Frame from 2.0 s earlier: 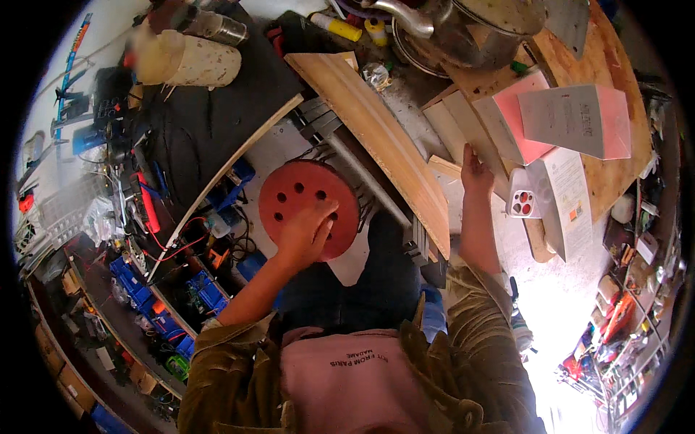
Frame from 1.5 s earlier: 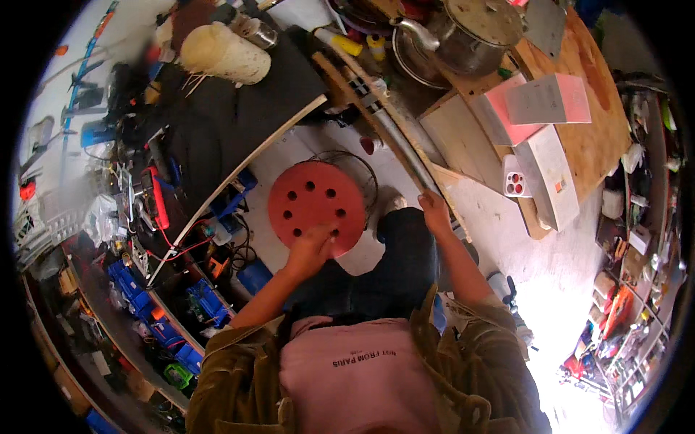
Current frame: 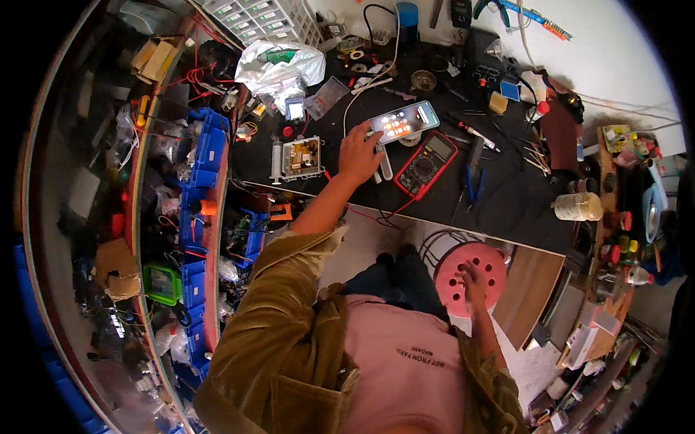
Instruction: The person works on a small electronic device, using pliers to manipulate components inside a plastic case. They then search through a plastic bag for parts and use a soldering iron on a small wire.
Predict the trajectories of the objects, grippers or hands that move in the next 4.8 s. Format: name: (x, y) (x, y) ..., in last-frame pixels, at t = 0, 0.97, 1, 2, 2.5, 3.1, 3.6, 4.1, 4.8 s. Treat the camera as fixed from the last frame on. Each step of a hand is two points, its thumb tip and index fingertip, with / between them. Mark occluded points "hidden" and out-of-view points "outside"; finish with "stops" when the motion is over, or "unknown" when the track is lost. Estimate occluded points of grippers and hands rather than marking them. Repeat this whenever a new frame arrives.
smartphone: (403, 122) (406, 122) (406, 122) (412, 123) (385, 115) (341, 129) stops
blue-handled pliers: (475, 184) (475, 184) (475, 184) (475, 184) (475, 184) (472, 184) (483, 187) (517, 196) (510, 217)
left hand: (381, 154)/(381, 134) (385, 150)/(384, 129) (385, 149)/(384, 128) (419, 139)/(410, 108) (387, 131)/(374, 100) (344, 143)/(332, 120) (334, 144)/(328, 124) (337, 142)/(333, 124) (368, 155)/(370, 145)
right hand: (464, 272)/(467, 261) (486, 238)/(487, 231) (485, 236)/(486, 230) (455, 243)/(459, 234) (459, 240)/(465, 233) (463, 196)/(483, 186) (475, 198)/(490, 187) (504, 206)/(513, 195) (508, 212)/(501, 210)

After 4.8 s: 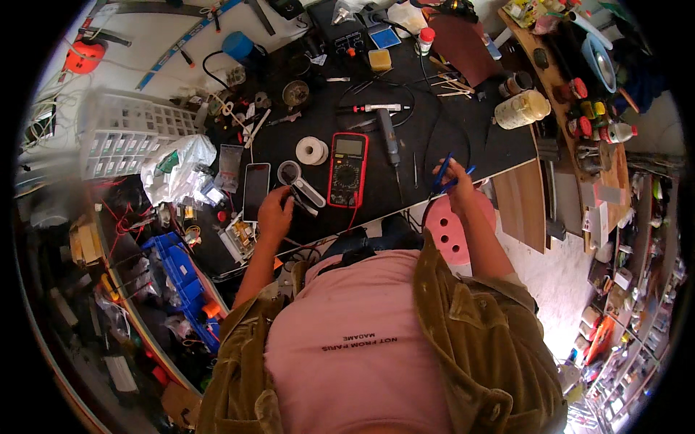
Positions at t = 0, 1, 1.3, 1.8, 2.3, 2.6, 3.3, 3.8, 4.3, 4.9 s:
blue-handled pliers: (448, 179) (439, 169) (426, 164) (434, 120) (411, 112) stops
soldering iron: (393, 24) (393, 24) (393, 24) (393, 24) (393, 24) (396, 26) (429, 48) (404, 103) (376, 76) (431, 130)
small thin wire: hidden hidden (331, 142) (345, 174) (328, 185) (330, 193) (350, 163) (379, 164) (364, 159) (334, 118)
left hand: (291, 199)/(287, 189) (340, 168)/(338, 152) (342, 154)/(339, 142) (338, 182)/(339, 178) (327, 189)/(325, 186) (328, 197)/(325, 194) (344, 168)/(340, 167) (370, 175)/(366, 174) (348, 172)/(343, 172) (325, 133)/(321, 137)
right hand: (449, 162)/(442, 162) (441, 168)/(443, 152) (433, 165)/(437, 145) (442, 137)/(448, 100) (427, 110)/(428, 79) (393, 25)/(395, 27) (456, 63)/(439, 55) (392, 159)/(401, 136) (384, 153)/(395, 134) (505, 158)/(463, 127)

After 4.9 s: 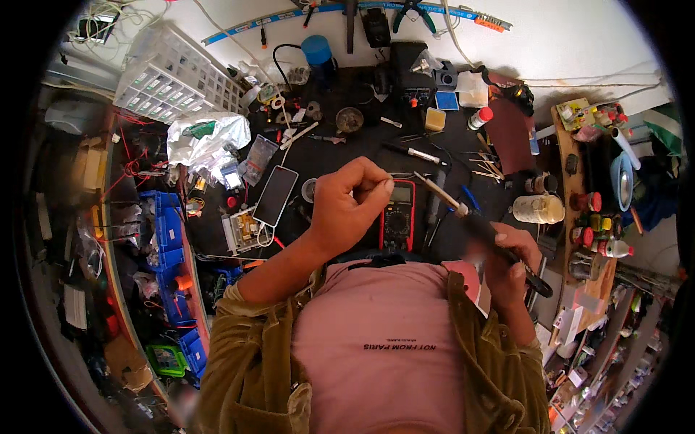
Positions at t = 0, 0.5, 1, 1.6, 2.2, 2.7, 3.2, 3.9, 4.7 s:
soldering iron: (481, 229) (477, 232) (479, 234) (484, 236) (480, 238) (478, 239) stops
small thin wire: (400, 176) (402, 183) (404, 183) (406, 184) (411, 185) stops
left hand: (387, 186)/(382, 187) (388, 191)/(386, 193) (390, 193)/(390, 192) (393, 194)/(392, 193) (396, 196)/(401, 188) (397, 196)/(404, 184) (397, 195)/(406, 184) (394, 191)/(404, 182) (397, 188)/(405, 180)
right hand: (525, 269)/(503, 233) (505, 255)/(496, 241) (500, 255)/(496, 239) (505, 262)/(497, 241) (498, 257)/(496, 244) (501, 265)/(493, 247) (499, 263)/(492, 248) (496, 271)/(495, 239) (482, 269)/(487, 244)

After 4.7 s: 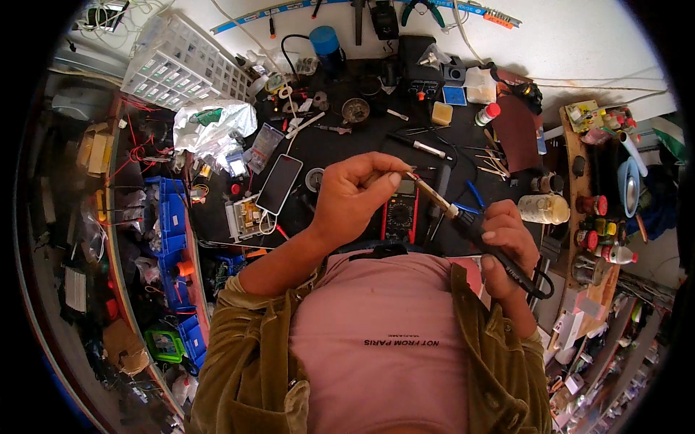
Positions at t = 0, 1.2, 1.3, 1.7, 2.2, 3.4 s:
soldering iron: (471, 229) (455, 179) (456, 179) (446, 195) (457, 208) (492, 157)
small thin wire: (412, 169) (438, 203) (438, 206) (441, 214) (428, 233) hidden
left hand: (396, 176)/(405, 169) (428, 212)/(428, 204) (432, 217)/(426, 205) (431, 233)/(424, 220) (417, 245)/(416, 237) (425, 216)/(427, 211)
right hand: (481, 262)/(487, 237) (449, 209)/(453, 192) (443, 211)/(451, 194) (438, 223)/(447, 207) (448, 233)/(457, 223) (469, 161)/(475, 146)

